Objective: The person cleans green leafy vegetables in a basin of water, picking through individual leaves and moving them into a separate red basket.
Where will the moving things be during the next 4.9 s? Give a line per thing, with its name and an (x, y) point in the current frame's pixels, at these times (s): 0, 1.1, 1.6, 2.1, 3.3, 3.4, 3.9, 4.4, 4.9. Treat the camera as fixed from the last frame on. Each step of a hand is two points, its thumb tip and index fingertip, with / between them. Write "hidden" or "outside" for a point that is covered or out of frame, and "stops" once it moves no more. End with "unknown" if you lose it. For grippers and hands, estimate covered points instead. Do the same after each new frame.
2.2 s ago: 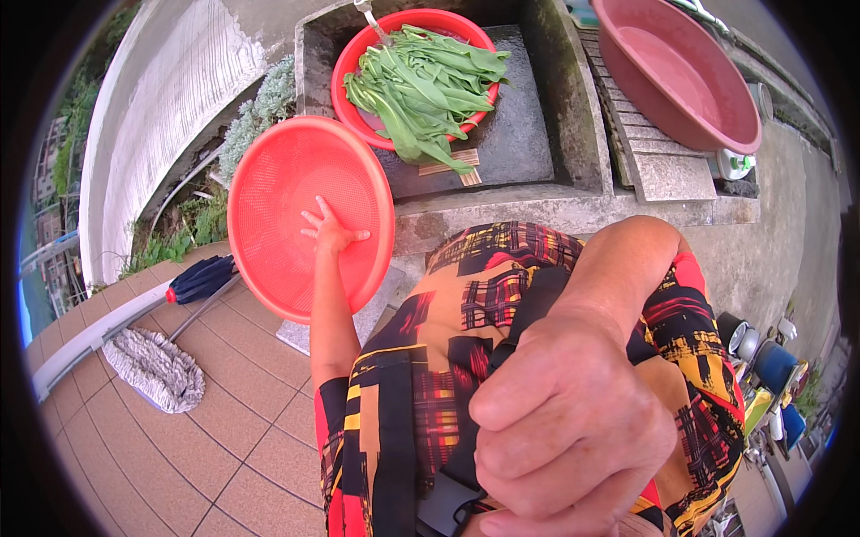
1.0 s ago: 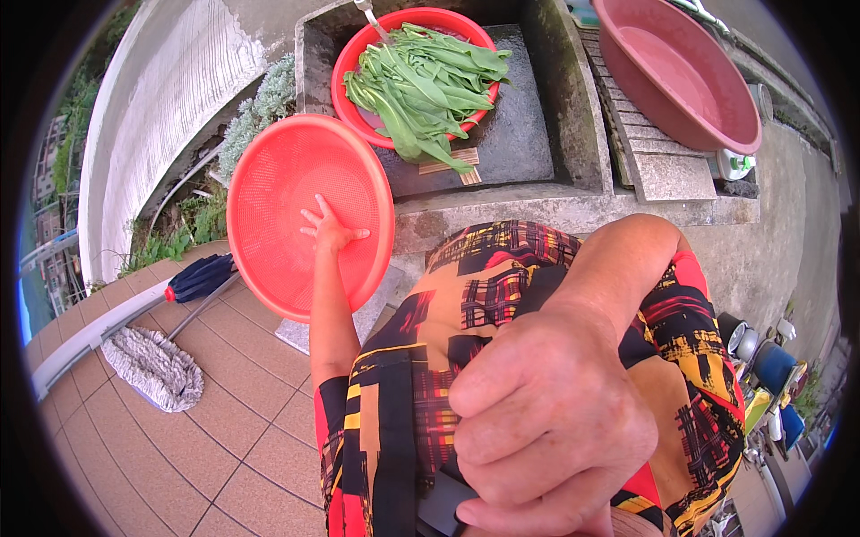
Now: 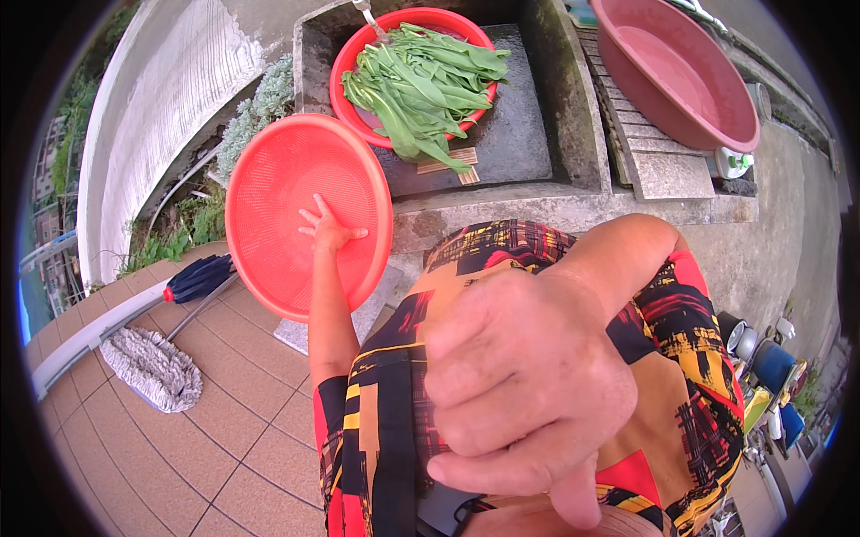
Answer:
red plastic colander basket: (309, 217) (323, 211) (506, 101) (529, 27) (509, 42) (508, 47) (565, 139) (578, 136) (553, 110)
left hand: (364, 234)/(313, 194) (360, 227)/(327, 192) (333, 171)/(318, 150) (399, 196)/(393, 175) (371, 137)/(368, 137) (370, 134)/(371, 134) (372, 150)/(375, 145) (402, 151)/(403, 143) (361, 119)/(356, 114)
right hand: (573, 525)/(449, 454) (381, 192)/(379, 186) (577, 182)/(580, 164) (572, 86)/(582, 76) (550, 64)/(566, 63) (551, 73)/(559, 67) (630, 182)/(637, 164) (632, 169)/(650, 167) (425, 55)/(440, 33)

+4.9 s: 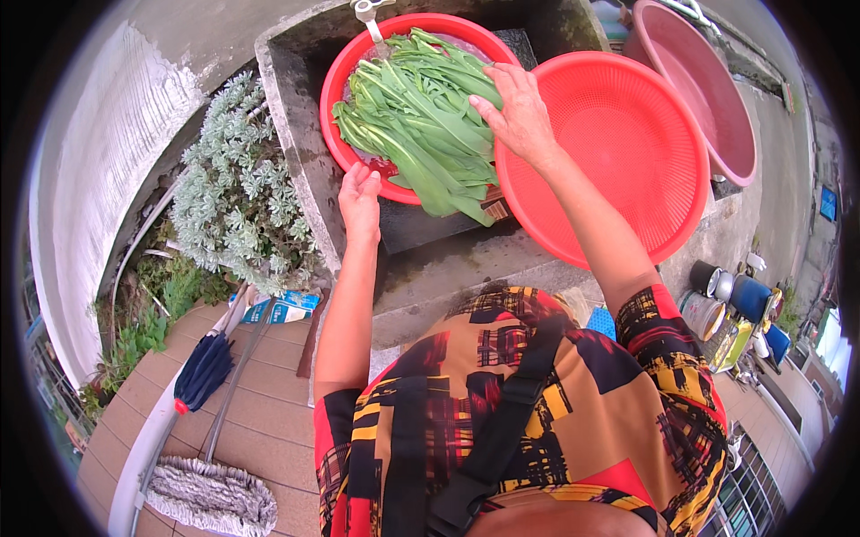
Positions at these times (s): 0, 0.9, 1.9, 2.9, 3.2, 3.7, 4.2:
bunch of green leafy vegetables: (418, 118) (424, 126) (414, 129) (399, 116) (413, 132) (386, 123) (418, 125)
left hand: (376, 173)/(361, 162) (407, 120)/(368, 118) (391, 118)/(351, 106) (355, 112)/(341, 113) (379, 117)/(357, 106) (365, 96)/(382, 93) (373, 124)/(354, 123)
right hand: (475, 100)/(490, 68) (408, 115)/(432, 80) (406, 115)/(436, 83) (430, 98)/(447, 70) (409, 112)/(436, 75) (363, 129)/(381, 102) (415, 12)/outside

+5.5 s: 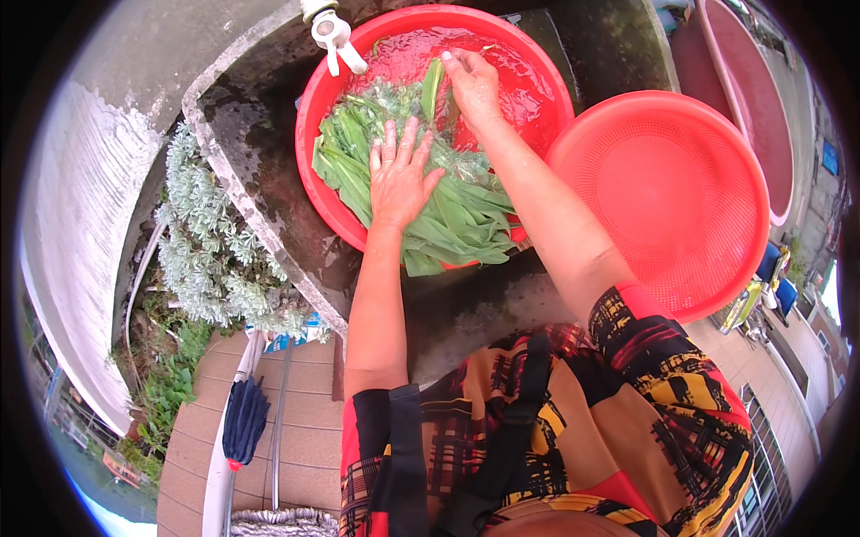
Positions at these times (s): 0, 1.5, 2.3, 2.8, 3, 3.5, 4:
right hand: (442, 63)/(451, 55) (453, 55)/(452, 56) (433, 91)/(436, 91) (440, 86)/(434, 79) (427, 87)/(424, 82) (481, 66)/(479, 64) (370, 101)/(386, 76)

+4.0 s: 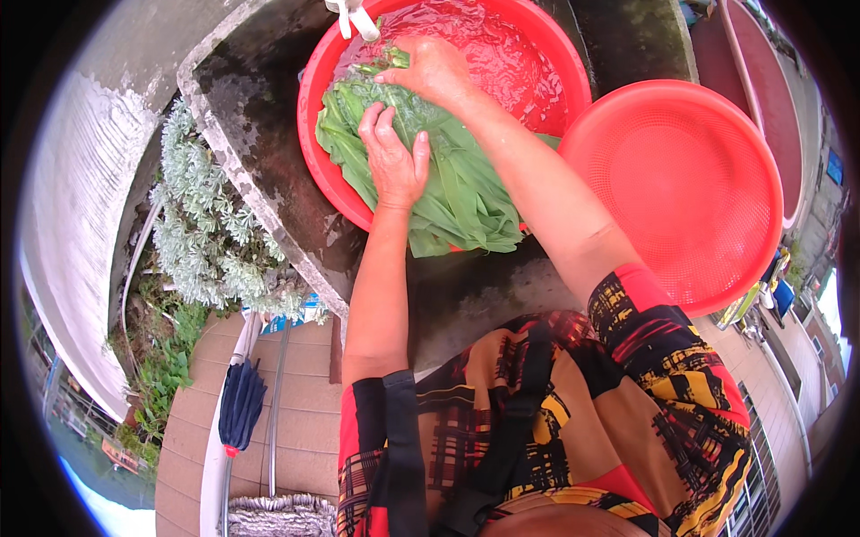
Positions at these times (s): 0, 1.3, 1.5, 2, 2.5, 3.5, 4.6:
bunch of green leafy vegetables: (433, 164) (441, 153) (441, 154) (440, 157) (450, 158) (444, 162) (438, 158)
left hand: (426, 134)/(392, 107) (434, 134)/(411, 100) (435, 134)/(411, 100) (448, 97)/(435, 63) (451, 84)/(445, 84) (440, 95)/(427, 82) (429, 78)/(430, 75)
right hand: (381, 73)/(398, 48) (472, 27)/(469, 18) (473, 28)/(467, 20) (465, 41)/(464, 27) (457, 54)/(462, 42) (473, 46)/(475, 52) (451, 51)/(454, 54)

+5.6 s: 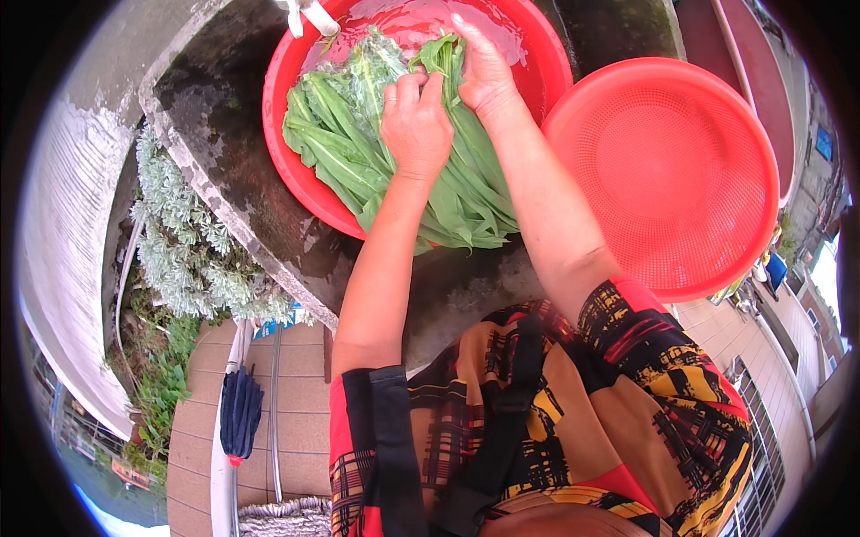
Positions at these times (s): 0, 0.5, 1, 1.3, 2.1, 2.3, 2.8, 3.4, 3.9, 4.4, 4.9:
left hand: (436, 96)/(438, 78) (412, 90)/(408, 70) (430, 78)/(427, 71) (409, 73)/(421, 73) (406, 73)/(415, 65) (409, 73)/(417, 66) (416, 74)/(424, 67) (412, 77)/(422, 68) (422, 79)/(427, 76) (434, 98)/(432, 84) (396, 107)/(394, 97)
right hand: (449, 29)/(437, 27) (456, 47)/(439, 24) (464, 39)/(438, 12) (457, 43)/(447, 30) (424, 47)/(438, 32) (434, 48)/(440, 34) (430, 44)/(432, 37) (447, 34)/(450, 32) (419, 40)/(421, 37) (451, 18)/(458, 20) (412, 52)/(423, 50)

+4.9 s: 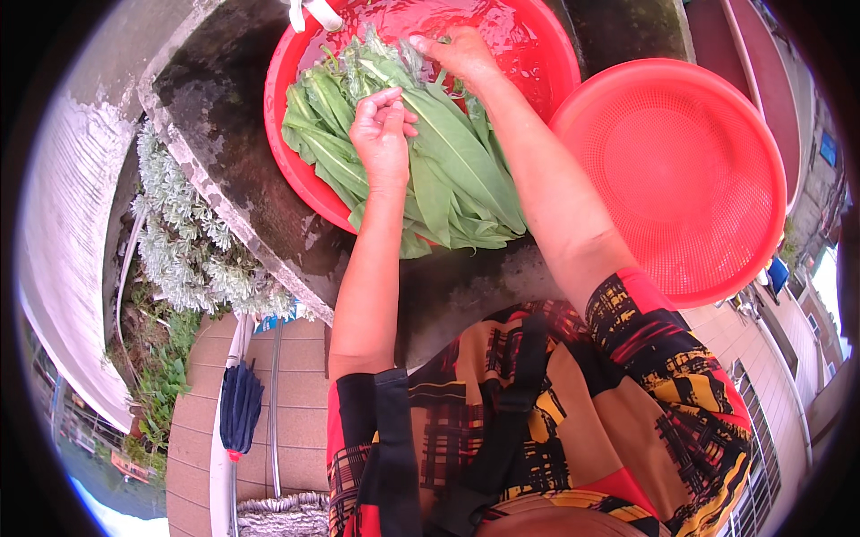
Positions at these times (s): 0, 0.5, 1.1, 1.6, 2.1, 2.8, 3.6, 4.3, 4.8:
bunch of green leafy vegetables: (423, 148) (424, 143) (429, 145) (430, 144) (427, 144) (434, 162) (422, 149) stops
left hand: (400, 104)/(398, 93) (390, 100)/(391, 89) (448, 56)/(428, 38) (434, 64)/(429, 47) (427, 71)/(429, 55) outside (410, 77)/(379, 68) (389, 62)/(397, 59) (374, 43)/(382, 56)
right hand: (418, 47)/(429, 45) (428, 35)/(429, 20) (446, 24)/(439, 22) (440, 32)/(437, 24) (433, 34)/(430, 25) (445, 53)/(448, 56) (401, 41)/(407, 41) (412, 43)/(419, 46) (418, 60)/(422, 50)

